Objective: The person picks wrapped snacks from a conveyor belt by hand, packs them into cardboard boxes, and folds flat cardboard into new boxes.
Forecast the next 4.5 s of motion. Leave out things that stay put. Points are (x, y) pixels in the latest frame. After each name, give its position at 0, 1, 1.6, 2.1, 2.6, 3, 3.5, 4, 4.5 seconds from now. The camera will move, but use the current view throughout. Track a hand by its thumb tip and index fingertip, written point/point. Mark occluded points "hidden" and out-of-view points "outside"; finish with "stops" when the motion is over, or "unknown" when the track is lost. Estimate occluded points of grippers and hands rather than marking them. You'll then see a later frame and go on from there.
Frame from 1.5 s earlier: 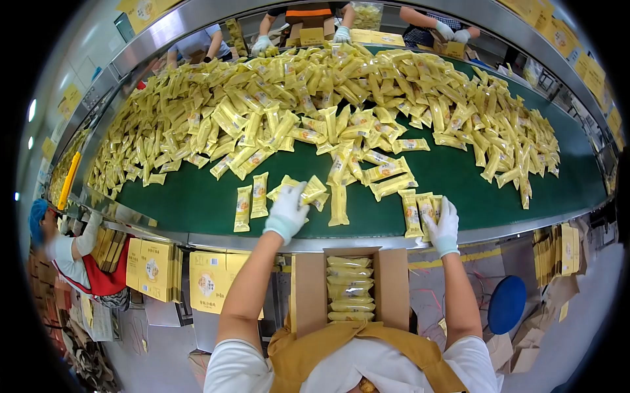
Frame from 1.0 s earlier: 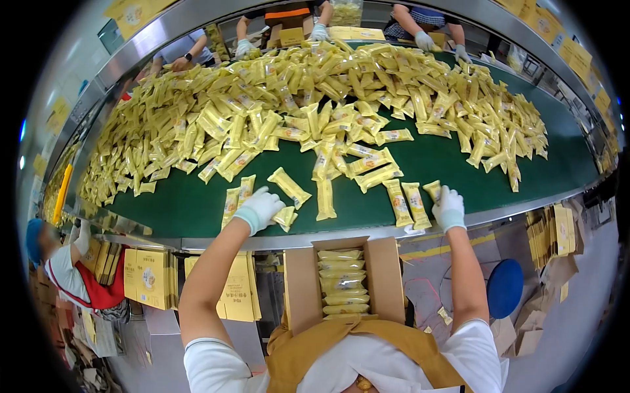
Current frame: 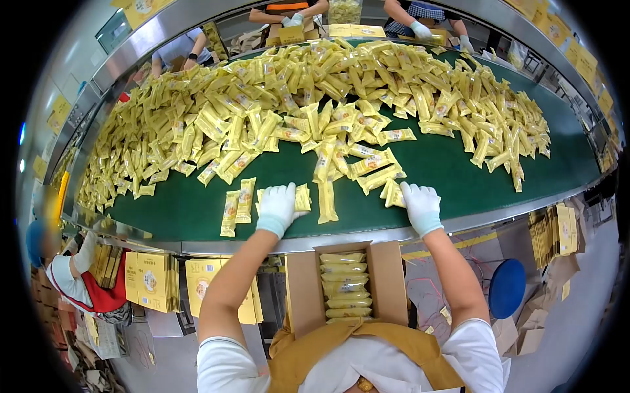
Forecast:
bunch of yellow wrapped snacks: (290, 198) (289, 218) (253, 190) (278, 205) (265, 238) (351, 274) (352, 267) (344, 265) (344, 265)
bunch of yellow wrapped snacks: (400, 195) (385, 208) (381, 195) (393, 200) (351, 295) (344, 301) stops
yellow wrapped snack: (230, 213) (230, 213) (230, 213) (230, 213) (230, 213) (230, 213) (230, 213) (230, 213) (260, 191)
left hand: (305, 214)/(291, 188) (303, 234)/(287, 196) (269, 178)/(252, 187) (297, 221)/(266, 182) (253, 236)/(274, 205) (358, 292)/(359, 246) (360, 265)/(359, 248) (255, 209)/(246, 189) (322, 167)/(301, 147)
right hand: (403, 198)/(408, 191) (386, 227)/(386, 199) (378, 214)/(381, 184) (394, 223)/(396, 177) (364, 314)/(336, 271) (346, 314)/(336, 291) (359, 299)/(349, 290) (405, 185)/(399, 170) (341, 172)/(347, 152)

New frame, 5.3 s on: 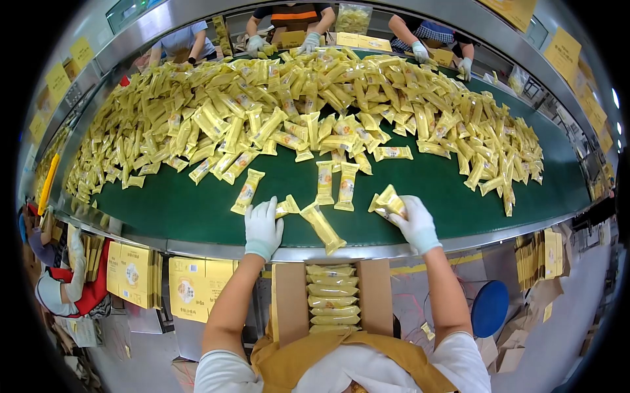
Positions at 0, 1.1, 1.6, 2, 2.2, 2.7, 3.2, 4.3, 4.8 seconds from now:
open yellow cardboard box of snacks: (332, 298) (332, 298) (332, 298) (332, 298) (332, 298) (332, 298) (332, 298) (348, 253) (303, 159)
bunch of yellow wrapped snacks: (332, 279) (332, 279) (332, 279) (332, 279) (332, 279) (332, 279) (332, 279) (366, 237) (334, 137)
bunch of yellow wrapped snacks: (391, 203) (362, 228) (332, 179) (366, 214) (368, 214) (328, 324) (326, 326) (330, 266) (248, 170)
left hand: (280, 220)/(273, 198) (271, 223)/(261, 206) (270, 223)/(261, 206) (270, 223)/(261, 206) (270, 223)/(261, 207) (269, 223)/(261, 207) (269, 223)/(261, 207) (331, 299)/(322, 273) (271, 188)/(262, 163)
right hand: (389, 220)/(398, 205) (364, 249)/(368, 207) (321, 191)/(337, 178) (364, 234)/(370, 195) (368, 235)/(374, 187) (348, 338)/(324, 298) (330, 345)/(319, 306) (403, 247)/(410, 249) (447, 222)/(425, 168)

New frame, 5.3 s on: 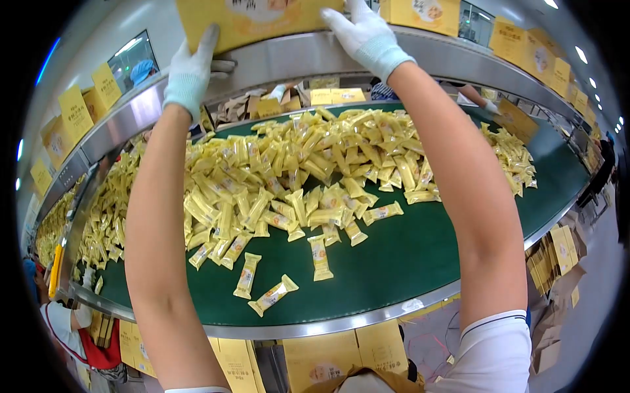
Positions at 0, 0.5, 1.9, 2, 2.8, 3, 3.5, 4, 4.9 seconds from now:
open yellow cardboard box of snacks: (264, 15) hidden (234, 13) (234, 13) (234, 13) (234, 13) (234, 13) hidden hidden
yellow printed cardboard box: (343, 360) (343, 360) (343, 360) (343, 360) (344, 369) (368, 375) (389, 371) (352, 378) (362, 373)
left hand: (213, 29)/(211, 33) (249, 204)/(239, 186) (303, 270)/(294, 247) (297, 277)/(289, 258) (292, 354)/(278, 342) (277, 392)/(301, 375) outside outside outside/(379, 359)
right hand: (320, 11)/outside (401, 162)/(402, 143) (351, 258)/(359, 244) (363, 266)/(368, 255) (400, 333)/(402, 324) (451, 336)/(444, 314) (436, 338)/(433, 327) (387, 388)/(392, 378) (420, 349)/(407, 333)

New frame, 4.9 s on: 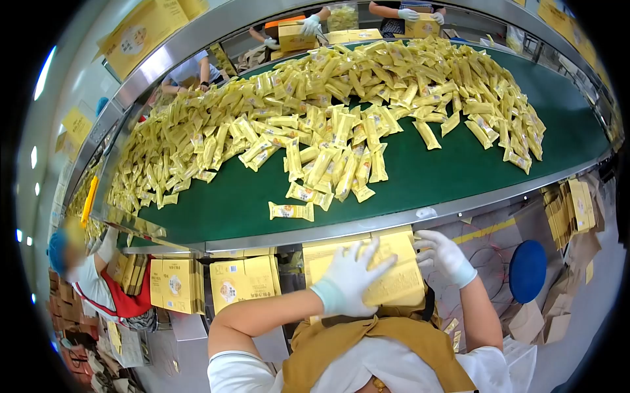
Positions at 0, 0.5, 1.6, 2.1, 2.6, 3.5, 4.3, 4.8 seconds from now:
yellow printed cardboard box: (374, 272) (392, 269) (363, 275) (366, 270) stops
yellow wrapped snack: (291, 210) (291, 210) (291, 210) (291, 210) (286, 190) hidden hidden hidden
bunch of yellow wrapped snacks: hidden hidden hidden hidden (318, 179) (297, 212) (326, 181) (328, 175)
bunch of yellow wrapped snacks: hidden hidden hidden hidden (353, 165) (396, 195) (386, 170) (382, 167)
left hand: (377, 305)/(389, 249) (347, 270)/(369, 262) (337, 268)/(334, 262) (324, 250)/(321, 230) (331, 183)/(325, 163) (283, 219)/(293, 199) (325, 189)/(316, 176) (327, 182)/(323, 168)
right hand: (431, 247)/(419, 233) (434, 257)/(438, 238) (390, 266)/(400, 245) (397, 224)/(401, 204) (352, 178)/(340, 157) (401, 179)/(403, 161) (399, 182)/(398, 168) (393, 174)/(392, 166)

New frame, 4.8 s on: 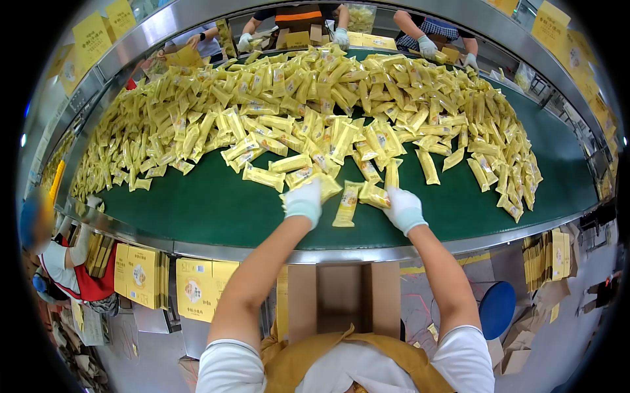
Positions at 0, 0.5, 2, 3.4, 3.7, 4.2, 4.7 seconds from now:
bunch of yellow wrapped snacks: (315, 189) (301, 212) (263, 217) (341, 289) (342, 282) stops
bunch of yellow wrapped snacks: (377, 196) (391, 220) (385, 279) (341, 315) stops
bunch of yellow wrapped snacks: hidden hidden hidden (311, 169) (304, 158) (319, 186) (307, 215)
bunch of yellow wrapped snacks: hidden hidden hidden (386, 167) (371, 151) (368, 174) (400, 202)
left hand: (315, 202)/(313, 186) (311, 234)/(294, 192) (279, 247)/(264, 213) (328, 294)/(347, 283) (316, 167)/(299, 146) (330, 203)/(323, 173) (290, 214)/(294, 192)
right hand: (387, 206)/(388, 197) (392, 242)/(403, 207) (385, 312)/(383, 249) (371, 302)/(354, 295) (354, 172)/(357, 144) (367, 189)/(361, 165) (393, 218)/(394, 209)

